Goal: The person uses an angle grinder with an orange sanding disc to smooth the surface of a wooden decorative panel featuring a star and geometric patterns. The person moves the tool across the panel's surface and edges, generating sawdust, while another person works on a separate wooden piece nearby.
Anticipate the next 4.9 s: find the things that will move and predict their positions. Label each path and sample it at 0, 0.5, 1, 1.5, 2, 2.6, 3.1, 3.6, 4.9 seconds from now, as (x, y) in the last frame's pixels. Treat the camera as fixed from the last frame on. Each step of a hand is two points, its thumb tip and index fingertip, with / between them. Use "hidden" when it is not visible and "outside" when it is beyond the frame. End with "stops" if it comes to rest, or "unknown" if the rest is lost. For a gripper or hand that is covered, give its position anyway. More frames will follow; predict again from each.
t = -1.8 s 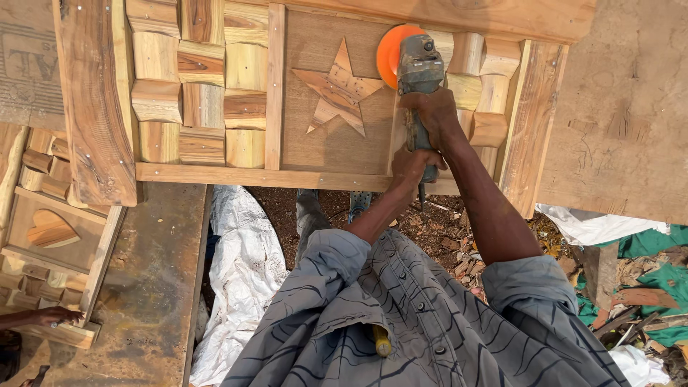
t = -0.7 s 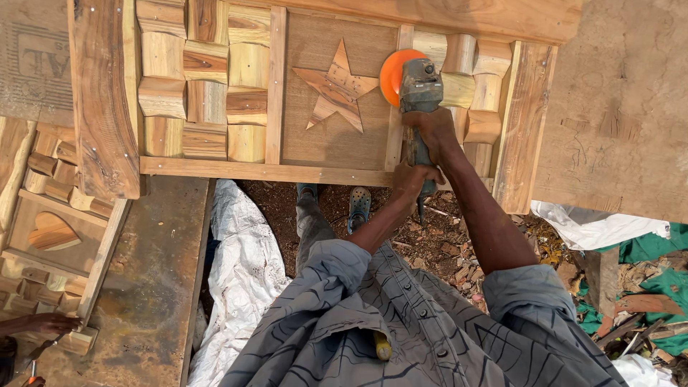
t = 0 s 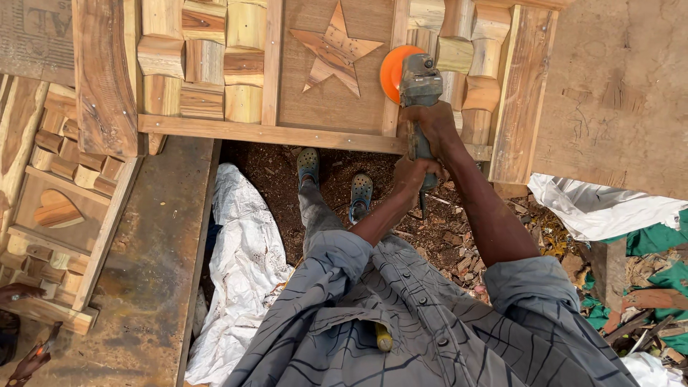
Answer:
angle grinder with orange sanding disc: (420, 101) (415, 141) (371, 191) (358, 191) (395, 188) (552, 93) (556, 10) (437, 7) (522, 36)
left hand: (436, 169)/(436, 168) (433, 209)/(435, 212) (395, 256)/(396, 253) (374, 258)/(375, 253) (393, 258)/(394, 252) (537, 174)/(525, 154) (544, 88)/(538, 86) (441, 89)/(438, 89) (507, 110)/(503, 107)
right hand: (406, 115)/(406, 115) (400, 160)/(402, 161) (356, 210)/(364, 195) (342, 207)/(347, 200) (373, 199)/(378, 195) (538, 100)/(535, 95) outside/(539, 16) outside/(425, 14) (528, 19)/(510, 40)

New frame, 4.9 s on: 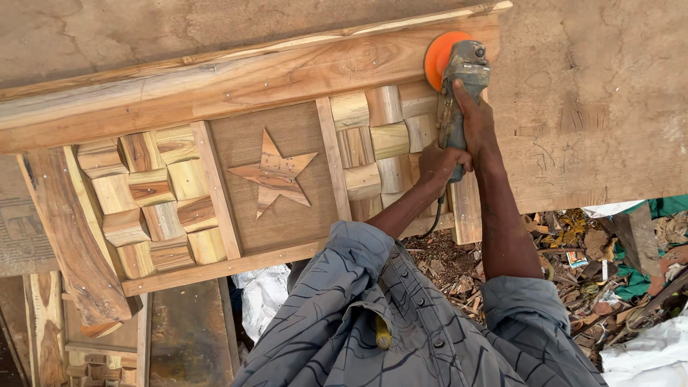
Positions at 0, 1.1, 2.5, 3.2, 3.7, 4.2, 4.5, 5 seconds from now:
angle grinder with orange sanding disc: (461, 88) (497, 76) (388, 85) (213, 118) (139, 141) (196, 125) (185, 139) (195, 137)
left hand: (467, 163)/(464, 158) (495, 149)/(494, 149) (409, 155)/(410, 157) (273, 165)/(280, 172) (210, 176)/(212, 182) (264, 167)/(265, 173) (255, 181)/(256, 185) (260, 185)/(261, 187)
right hand: (458, 83)/(449, 96) (497, 71)/(482, 86) (375, 83)/(376, 96) (186, 130)/(207, 127) (107, 159)/(142, 153) (162, 141)/(191, 138) (154, 157)/(183, 151) (162, 154)/(191, 151)

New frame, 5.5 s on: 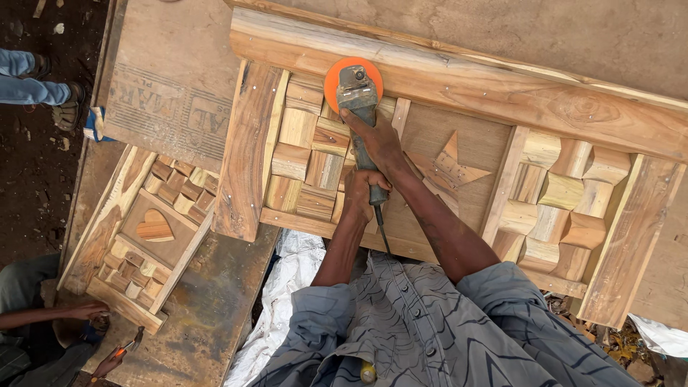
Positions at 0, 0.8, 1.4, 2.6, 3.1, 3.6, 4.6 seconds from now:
angle grinder with orange sanding disc: (359, 112) (368, 99) (380, 101) (531, 135) (366, 108) (541, 141) (575, 149)
left hand: (380, 177)/(380, 178) (383, 163)/(381, 172) (385, 166)/(388, 175) (508, 196)/(510, 204) (378, 172)/(382, 179) (521, 206)/(522, 213) (547, 214)/(548, 218)
right hand: (343, 109)/(351, 113) (356, 99)/(365, 105) (368, 103)/(374, 111) (531, 127)/(514, 138) (354, 114)/(357, 121) (540, 140)/(528, 147) (578, 148)/(563, 155)

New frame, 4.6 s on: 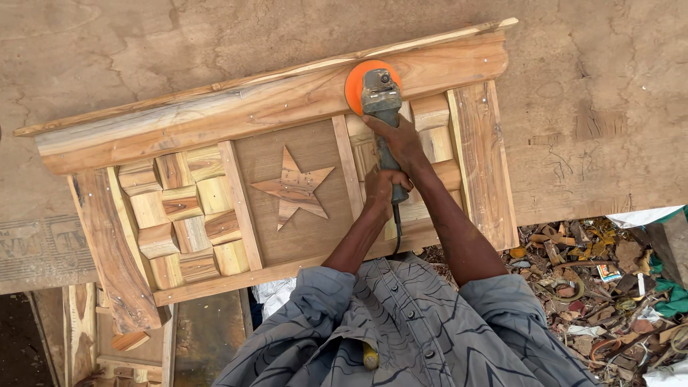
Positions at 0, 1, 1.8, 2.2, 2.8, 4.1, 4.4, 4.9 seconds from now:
angle grinder with orange sanding disc: (383, 114) (421, 104) (498, 91) (425, 107) (196, 154) (95, 193) (100, 183) (116, 179)
left hand: (401, 178)/(404, 180) (440, 166)/(444, 168) (507, 160)/(505, 161) (447, 170)/(445, 171) (252, 193)/(259, 197) (159, 220)/(166, 224) (163, 214)/(173, 218) (178, 216)/(180, 220)
right hand: (367, 120)/(374, 125) (414, 111)/(413, 116) (491, 90)/(484, 101) (412, 109)/(411, 115) (176, 167)/(198, 167) (71, 210)/(99, 205) (74, 200)/(101, 193) (86, 193)/(114, 189)

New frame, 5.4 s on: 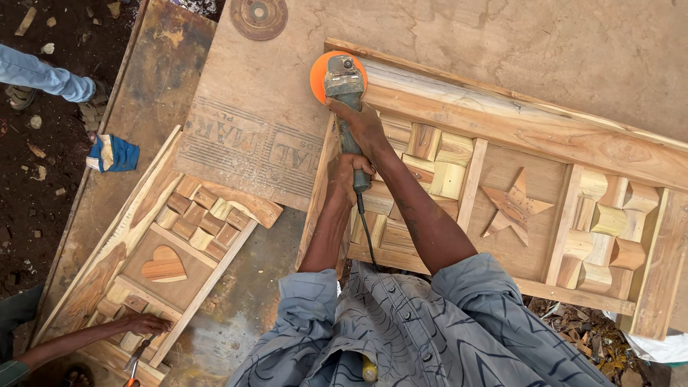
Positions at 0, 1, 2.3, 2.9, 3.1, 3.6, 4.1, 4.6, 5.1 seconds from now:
angle grinder with orange sanding disc: (345, 101) (465, 128) (501, 123) (542, 137) (483, 122) (485, 118) (548, 141) (400, 122) (579, 162)
left hand: (365, 159)/(366, 167) (456, 183)/(455, 193) (495, 183)/(495, 188) (528, 190)/(529, 198) (477, 181)/(476, 184) (480, 180)/(478, 183) (528, 200)/(526, 203) (412, 179)/(414, 186) (568, 214)/(571, 222)
right hand: (331, 103)/(335, 112) (454, 118)/(445, 126) (499, 119)/(486, 125) (539, 131)/(523, 139) (478, 119)/(466, 124) (484, 117)/(471, 126) (548, 136)/(528, 146) (395, 128)/(394, 138) (580, 158)/(562, 168)

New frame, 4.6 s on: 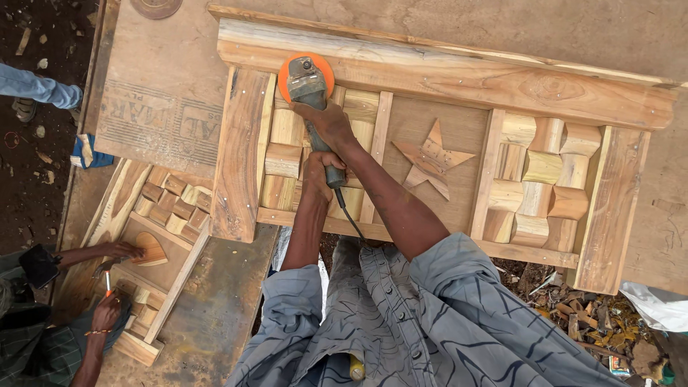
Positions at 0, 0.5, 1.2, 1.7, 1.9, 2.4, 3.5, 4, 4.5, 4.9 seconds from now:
angle grinder with orange sanding disc: (311, 103) (499, 132) (289, 119) (481, 133) (454, 133) (286, 108) (371, 78) (310, 87) (281, 86) (285, 92)
left hand: (336, 160)/(337, 166) (497, 188)/(499, 197) (328, 168)/(329, 170) (484, 201)/(476, 206) (462, 198)/(460, 202) (332, 154)/(340, 160) (431, 133)/(426, 126) (375, 130)/(375, 123) (360, 123)/(357, 114) (365, 125)/(363, 111)
right hand: (297, 108)/(308, 119) (490, 127)/(482, 139) (276, 124)/(288, 131) (471, 130)/(464, 139) (443, 129)/(438, 137) (266, 121)/(282, 121) (365, 105)/(370, 100) (308, 117)/(312, 105) (277, 125)/(279, 106) (279, 133)/(285, 110)

